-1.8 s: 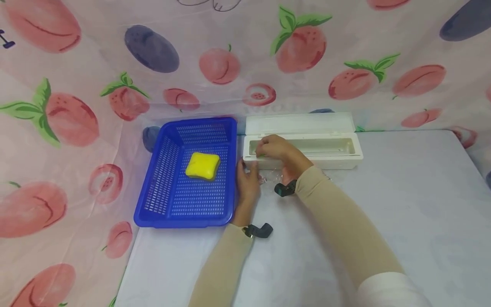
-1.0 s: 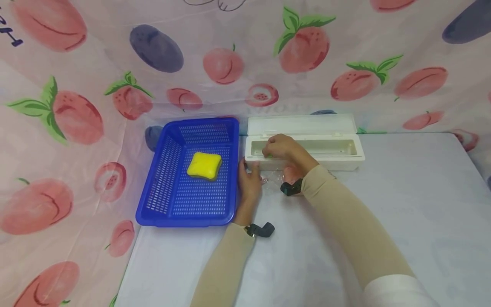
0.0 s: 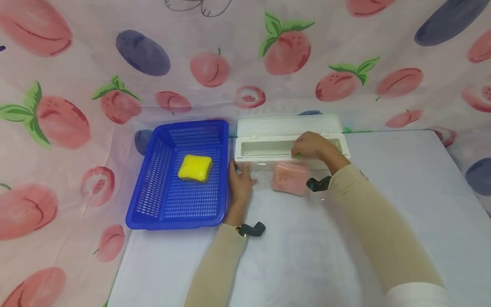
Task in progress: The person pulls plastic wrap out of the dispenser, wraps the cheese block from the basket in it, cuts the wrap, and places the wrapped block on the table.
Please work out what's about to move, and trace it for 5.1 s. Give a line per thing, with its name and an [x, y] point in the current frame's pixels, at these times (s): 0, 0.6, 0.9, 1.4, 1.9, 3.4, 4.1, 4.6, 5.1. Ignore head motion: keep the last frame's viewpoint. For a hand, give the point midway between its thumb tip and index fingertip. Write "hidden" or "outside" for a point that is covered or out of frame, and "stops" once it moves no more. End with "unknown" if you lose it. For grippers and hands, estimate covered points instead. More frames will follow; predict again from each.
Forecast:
pink cheese block: [291, 178] [291, 178] [291, 178] [291, 178] [291, 178] [298, 208] [298, 208] [298, 208] [296, 203]
clear plastic wrap sheet: [288, 177] [288, 177] [288, 177] [288, 177] [293, 176] [295, 206] [296, 208] [296, 209] [295, 203]
left hand: [242, 159] [243, 159] [243, 159] [242, 166] [268, 170] [285, 201] [286, 203] [281, 216] [288, 222]
right hand: [298, 153] [337, 151] [343, 152] [352, 153] [330, 164] [311, 185] [311, 190] [312, 211] [309, 220]

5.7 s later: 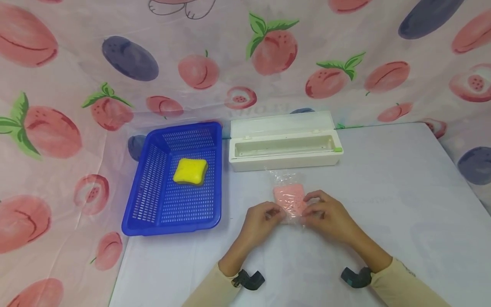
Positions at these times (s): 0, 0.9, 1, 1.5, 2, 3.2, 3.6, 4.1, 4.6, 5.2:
pink cheese block: [290, 200] [291, 203] [291, 203] [291, 203] [291, 204] [291, 205] [290, 204] [287, 207] stops
clear plastic wrap sheet: [289, 198] [291, 199] [291, 199] [291, 199] [291, 200] [291, 200] [290, 204] [287, 207] [286, 217] [289, 216]
left hand: [285, 213] [283, 206] [286, 208] [288, 214] [288, 213] [288, 204] [287, 209] [285, 210] [280, 211] [275, 221]
right hand: [303, 219] [300, 215] [300, 215] [299, 217] [299, 217] [302, 212] [309, 205] [310, 206] [306, 207] [303, 219]

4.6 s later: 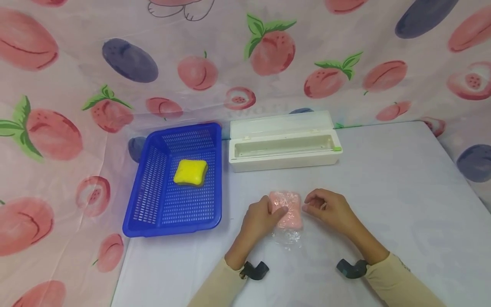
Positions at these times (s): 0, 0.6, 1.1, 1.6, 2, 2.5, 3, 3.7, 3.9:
left hand: [280, 210] [275, 220] [283, 231] [282, 218] [282, 217] [285, 225] [276, 221] [277, 222] [281, 214]
right hand: [306, 206] [304, 219] [300, 225] [298, 213] [293, 203] [291, 207] [303, 211] [294, 213] [292, 204]

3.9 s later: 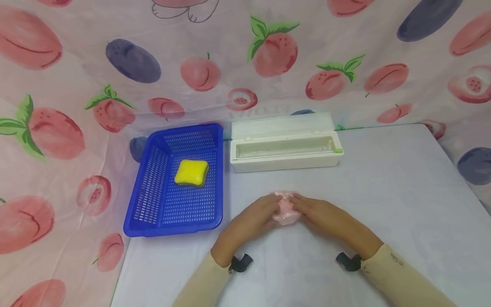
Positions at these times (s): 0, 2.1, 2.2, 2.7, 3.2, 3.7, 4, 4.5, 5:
pink cheese block: [286, 208] [381, 175] [385, 174] [382, 175] [379, 176] [372, 168] stops
clear plastic wrap sheet: [286, 208] [381, 175] [385, 174] [382, 175] [379, 176] [372, 168] stops
left hand: [281, 215] [367, 179] [370, 178] [370, 178] [358, 183] [277, 149] [258, 148] [264, 155] [266, 154]

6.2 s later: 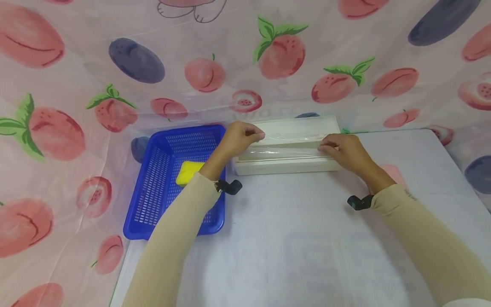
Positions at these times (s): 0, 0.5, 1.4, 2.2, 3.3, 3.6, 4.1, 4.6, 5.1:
clear plastic wrap sheet: [289, 146] [286, 139] [289, 127] [290, 114] [300, 150] [299, 196] [293, 218] stops
left hand: [265, 136] [257, 136] [255, 118] [253, 93] [251, 157] [258, 225] [265, 265] [265, 255] [254, 251]
right hand: [321, 148] [319, 129] [328, 107] [343, 83] [368, 142] [359, 203] [331, 264] [326, 262] [334, 248]

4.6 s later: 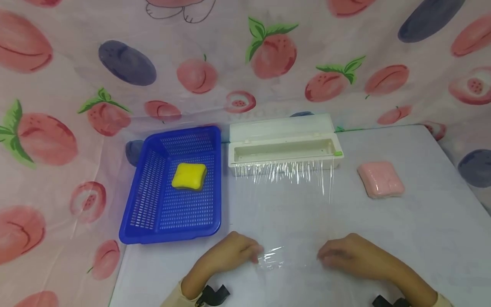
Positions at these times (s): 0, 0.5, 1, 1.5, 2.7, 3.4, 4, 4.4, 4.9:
clear plastic wrap sheet: [287, 215] [287, 218] [287, 220] [287, 221] [286, 226] stops
left hand: [262, 254] [251, 251] [242, 252] [242, 252] [219, 232] [189, 163] [189, 167] [188, 168] [181, 163]
right hand: [323, 259] [331, 246] [338, 244] [339, 245] [331, 233] stops

